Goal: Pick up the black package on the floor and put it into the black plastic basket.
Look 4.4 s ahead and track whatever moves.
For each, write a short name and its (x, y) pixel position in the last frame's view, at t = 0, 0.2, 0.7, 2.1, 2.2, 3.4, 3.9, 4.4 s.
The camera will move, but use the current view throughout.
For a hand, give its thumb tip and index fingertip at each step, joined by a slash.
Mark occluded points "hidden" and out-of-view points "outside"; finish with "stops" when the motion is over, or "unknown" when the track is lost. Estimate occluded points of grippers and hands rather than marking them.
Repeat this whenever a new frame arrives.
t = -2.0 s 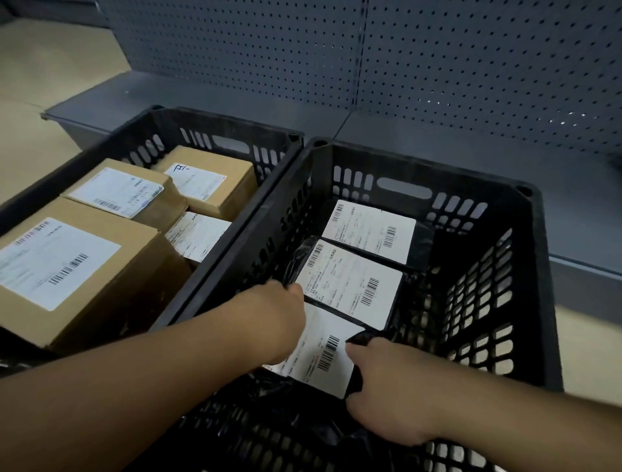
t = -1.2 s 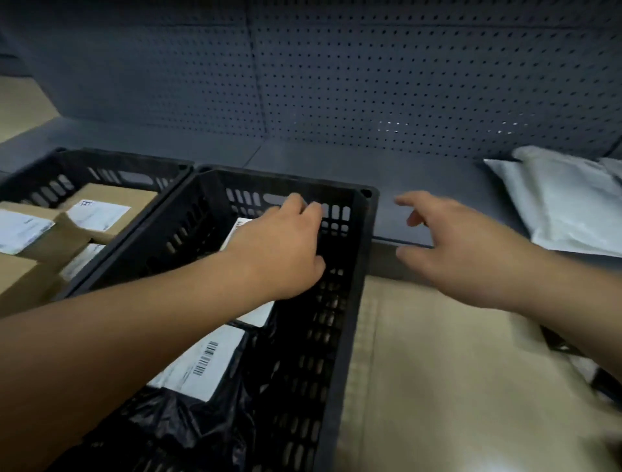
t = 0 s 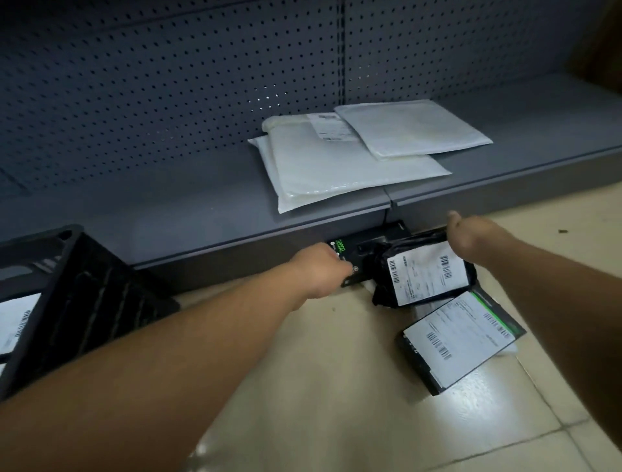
black plastic mailer with white label: (424, 272) (418, 272) (414, 274) (246, 196) (216, 189) (44, 293) (59, 288) (44, 296)
left hand: (347, 266)/(341, 269) (372, 274)/(372, 282) (400, 269)/(395, 273) (136, 223)/(134, 212) (84, 217)/(80, 210) outside outside outside
right hand: (457, 210)/(471, 229) (465, 218)/(482, 240) (467, 228)/(466, 247) (239, 150)/(248, 187) (200, 146)/(209, 180) outside/(13, 309) unknown

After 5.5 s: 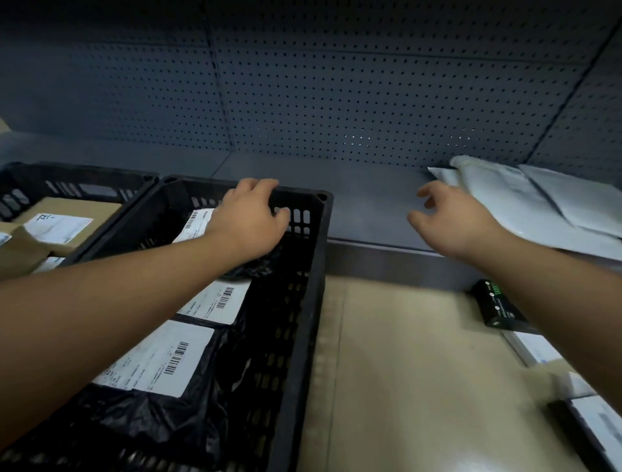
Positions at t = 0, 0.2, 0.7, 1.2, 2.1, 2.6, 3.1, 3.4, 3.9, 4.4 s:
black box with green stripe and label: (595, 430) (595, 430) (595, 430) (595, 430) (588, 413) (523, 333) (440, 242) (382, 204) (252, 214) (195, 273)
left hand: (286, 206)/(274, 178) (338, 216)/(330, 184) (468, 266)/(448, 238) (552, 353)/(524, 333) (578, 386)/(581, 389) (503, 298)/(512, 307) (406, 219)/(411, 221) (338, 184)/(344, 189) (198, 205)/(211, 210) (142, 260)/(145, 273)
right hand: (410, 210)/(419, 191) (456, 212)/(466, 196) (606, 279)/(609, 292) outside outside (599, 311)/(592, 329) (507, 239)/(499, 246) (453, 195)/(445, 203) (321, 200)/(313, 204) (229, 269)/(222, 265)

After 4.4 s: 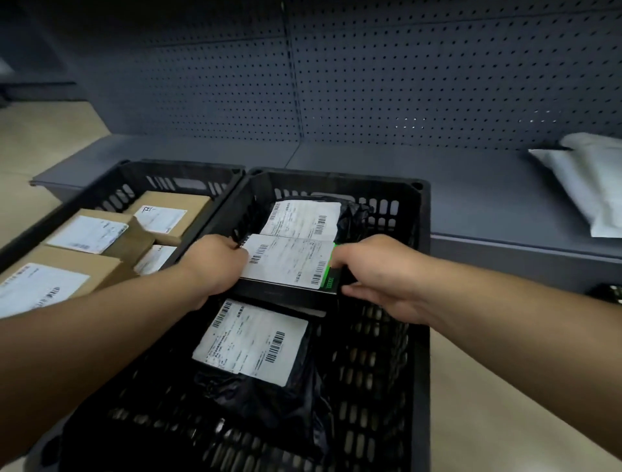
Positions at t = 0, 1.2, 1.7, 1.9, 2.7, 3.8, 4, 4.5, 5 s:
black box with green stripe and label: (290, 265) (294, 278) stops
black box with green print and product picture: outside outside outside outside outside outside outside outside (563, 227)
left hand: (240, 251)/(242, 263) (263, 266)/(264, 243) (392, 217)/(393, 194) (457, 208)/(462, 185) outside outside outside outside (569, 210)/(561, 199)
right hand: (332, 263)/(323, 258) (337, 247)/(333, 231) (492, 186)/(487, 170) (565, 187)/(557, 191) outside outside outside outside outside

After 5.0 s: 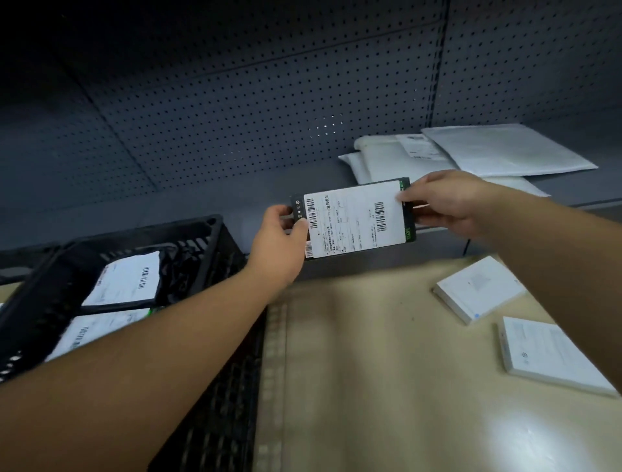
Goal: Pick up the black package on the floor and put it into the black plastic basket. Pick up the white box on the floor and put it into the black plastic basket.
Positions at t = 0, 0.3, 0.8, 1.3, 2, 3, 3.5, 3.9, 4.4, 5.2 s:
black box with green print and product picture: (354, 218) (304, 209) (187, 250) (104, 336) (68, 413) (15, 416) stops
left hand: (302, 217)/(296, 209) (227, 207)/(225, 208) (65, 246)/(85, 266) (7, 328)/(13, 345) (12, 425)/outside (65, 394)/(62, 364) (184, 286)/(185, 246) (310, 302)/(305, 270) (441, 312)/(424, 292) (510, 340)/(497, 326)
right hand: (397, 199)/(402, 194) (336, 196)/(337, 192) (207, 239)/(206, 240) (88, 331)/(97, 325) (52, 418)/(59, 413) (44, 370)/(51, 365) (234, 239)/(234, 222) (369, 248)/(375, 233) (500, 291)/(492, 275) (607, 362)/outside

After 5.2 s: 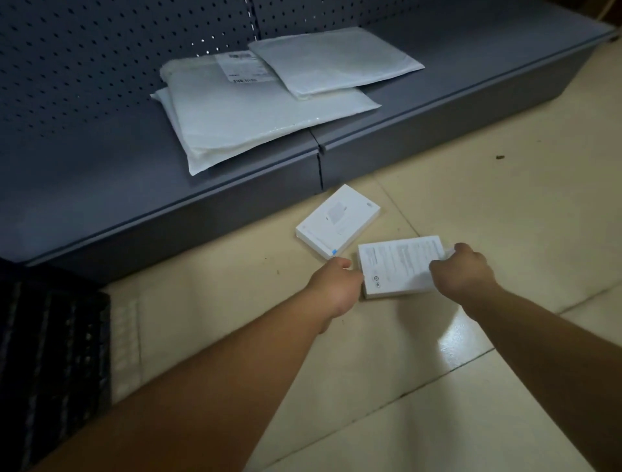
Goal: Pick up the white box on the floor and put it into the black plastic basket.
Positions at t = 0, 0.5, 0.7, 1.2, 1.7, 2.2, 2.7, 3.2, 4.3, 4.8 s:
white box with printed text and hang tab: (402, 266) (391, 267) (377, 263) (305, 244) (149, 216) outside outside outside outside outside
left hand: (356, 272)/(351, 259) (365, 280)/(369, 272) (344, 270)/(347, 266) (235, 234)/(257, 246) (43, 217)/(33, 224) outside outside outside outside outside
right hand: (439, 265)/(455, 252) (433, 253)/(430, 259) (421, 239)/(418, 247) (338, 212)/(332, 223) (176, 188)/(175, 199) outside outside outside outside outside

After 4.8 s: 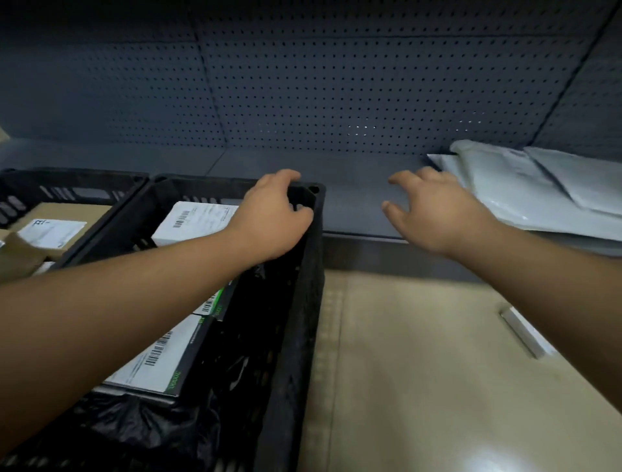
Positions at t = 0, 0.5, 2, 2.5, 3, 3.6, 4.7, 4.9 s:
white box with blue corner sticker: (528, 332) (528, 332) (548, 322) (549, 329) (542, 307) (510, 257) (292, 189) (251, 206)
left hand: (305, 205)/(297, 172) (423, 202)/(401, 178) unknown
right hand: (385, 200)/(392, 176) (522, 218)/(538, 208) (609, 335)/(606, 323) (599, 333)/(593, 335) (597, 283)/(589, 299) (557, 246)/(555, 248) (340, 169)/(348, 186) (289, 189)/(301, 200)

